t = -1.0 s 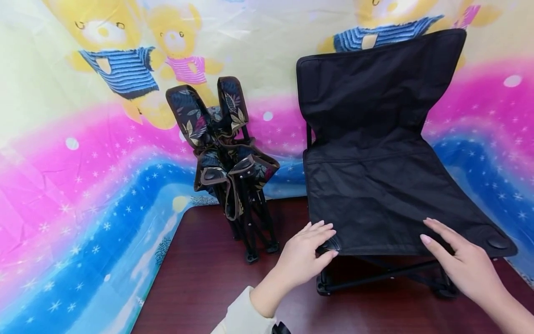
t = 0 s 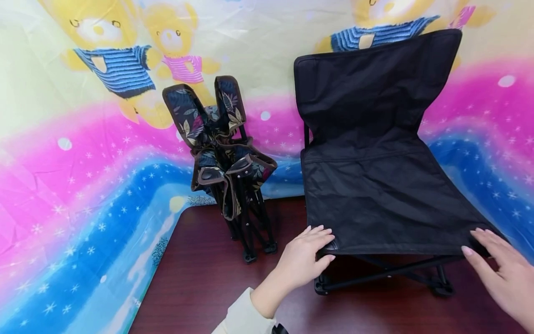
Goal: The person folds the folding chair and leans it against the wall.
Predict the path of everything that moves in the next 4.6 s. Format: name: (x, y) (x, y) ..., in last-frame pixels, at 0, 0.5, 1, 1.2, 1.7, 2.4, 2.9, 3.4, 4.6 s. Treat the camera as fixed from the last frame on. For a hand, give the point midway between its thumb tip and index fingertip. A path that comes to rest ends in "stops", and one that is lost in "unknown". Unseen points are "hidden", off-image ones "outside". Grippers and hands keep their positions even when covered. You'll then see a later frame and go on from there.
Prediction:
right hand: (477, 239) (485, 236) (488, 235) (486, 236) (489, 240) (490, 239) (492, 240) (492, 237) (488, 229)

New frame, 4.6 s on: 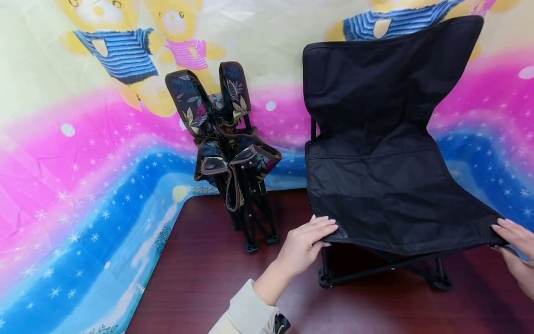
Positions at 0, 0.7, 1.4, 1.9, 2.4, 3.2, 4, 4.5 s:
left hand: (337, 235) (339, 230) (341, 226) (342, 223) (344, 220) unknown
right hand: (501, 229) (498, 226) (494, 222) (490, 218) (483, 215) (474, 206) (468, 200) (463, 199)

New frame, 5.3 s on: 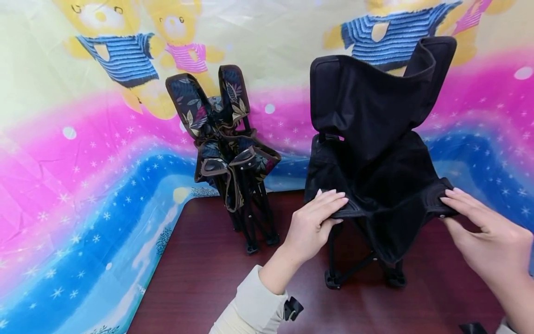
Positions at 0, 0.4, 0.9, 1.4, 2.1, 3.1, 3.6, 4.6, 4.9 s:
left hand: (348, 208) (350, 208) (352, 207) (355, 205) (359, 202) unknown
right hand: (449, 203) (444, 204) (440, 203) (436, 200) (426, 197) (411, 195) (407, 194) (401, 192) (399, 193)

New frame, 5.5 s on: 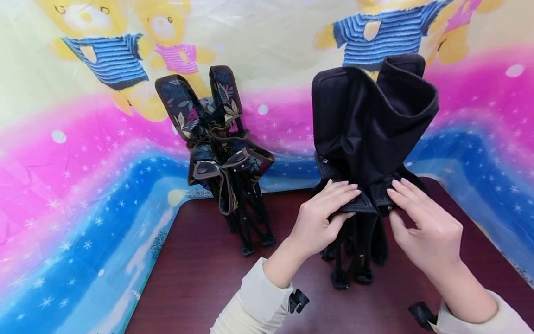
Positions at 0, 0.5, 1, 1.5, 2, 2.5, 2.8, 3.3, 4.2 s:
left hand: (360, 201) (359, 202) (357, 202) (351, 203) (336, 206) (329, 219) (327, 232) (329, 246) (334, 255)
right hand: (395, 195) (396, 199) (397, 202) (403, 205) (413, 211) (413, 218) (406, 227) (395, 234) (387, 246)

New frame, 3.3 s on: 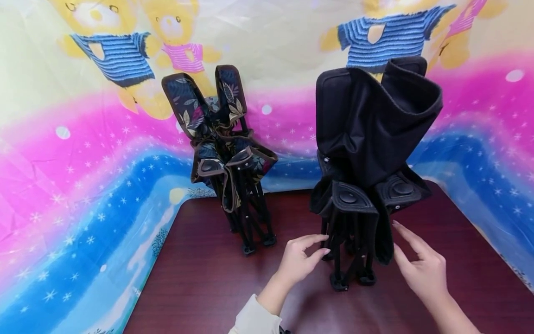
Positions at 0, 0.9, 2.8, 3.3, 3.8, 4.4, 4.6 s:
black folding chair: (367, 171) (367, 171) (367, 168) (367, 167) (364, 164) (358, 160) (355, 158)
left hand: (331, 245) (335, 255) (343, 252) (342, 252) (340, 248) (336, 242) (334, 239)
right hand: (397, 234) (388, 246) unknown

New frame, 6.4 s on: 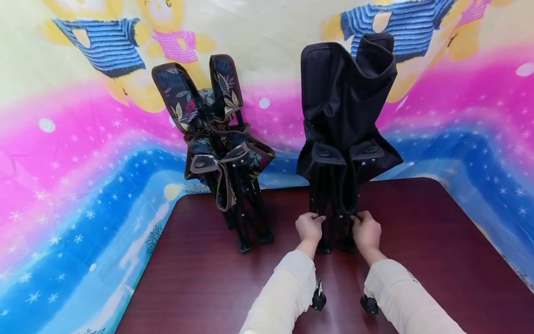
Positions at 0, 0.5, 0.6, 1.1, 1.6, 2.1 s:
left hand: (327, 217) (324, 207) stops

